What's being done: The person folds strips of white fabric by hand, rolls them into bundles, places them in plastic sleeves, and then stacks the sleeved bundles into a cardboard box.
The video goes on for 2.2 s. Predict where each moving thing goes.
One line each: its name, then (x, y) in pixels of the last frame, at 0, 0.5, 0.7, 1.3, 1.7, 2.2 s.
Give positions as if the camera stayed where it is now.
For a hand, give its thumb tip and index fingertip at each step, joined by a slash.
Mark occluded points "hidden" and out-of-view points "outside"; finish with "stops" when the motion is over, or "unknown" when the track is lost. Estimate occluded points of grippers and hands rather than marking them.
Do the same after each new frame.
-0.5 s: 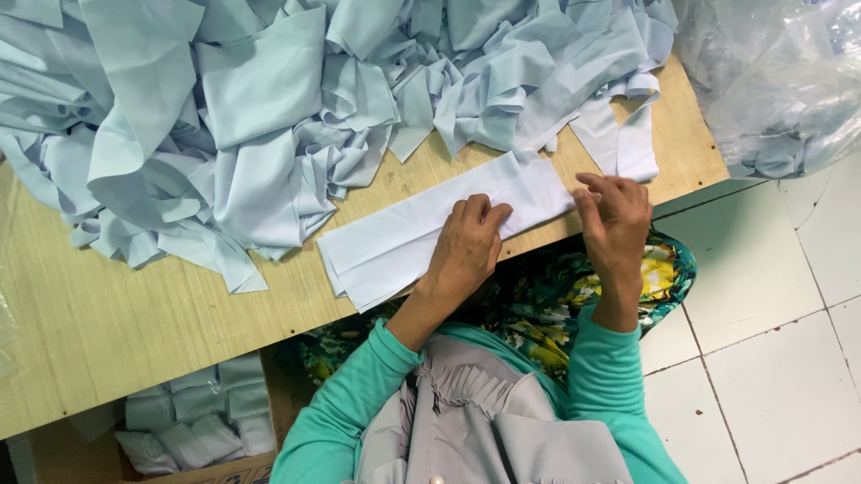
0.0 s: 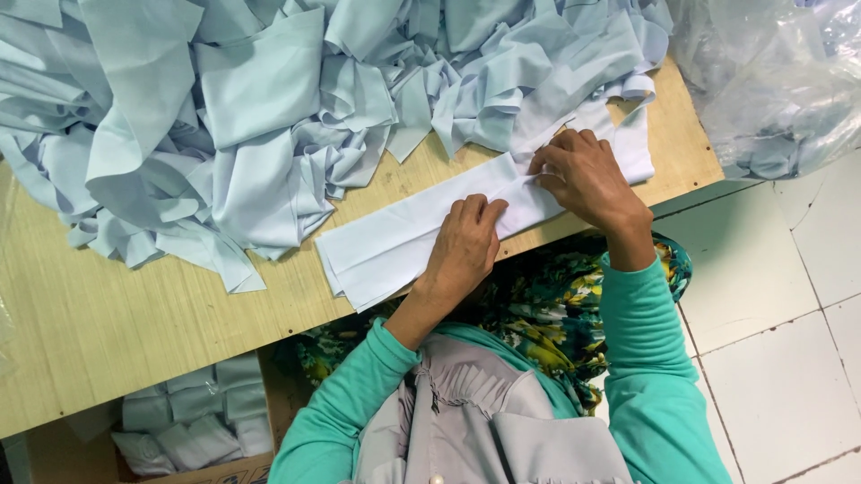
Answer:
left hand: (490, 230)/(502, 204) (499, 235)/(522, 187) (499, 236)/(515, 193) (498, 236)/(512, 197) (491, 226)/(492, 214) (500, 191)/(483, 212)
right hand: (543, 182)/(535, 173) (528, 169)/(529, 163) (528, 164)/(529, 157) (523, 208)/(549, 206) (522, 215)/(528, 212) (523, 223)/(516, 225)

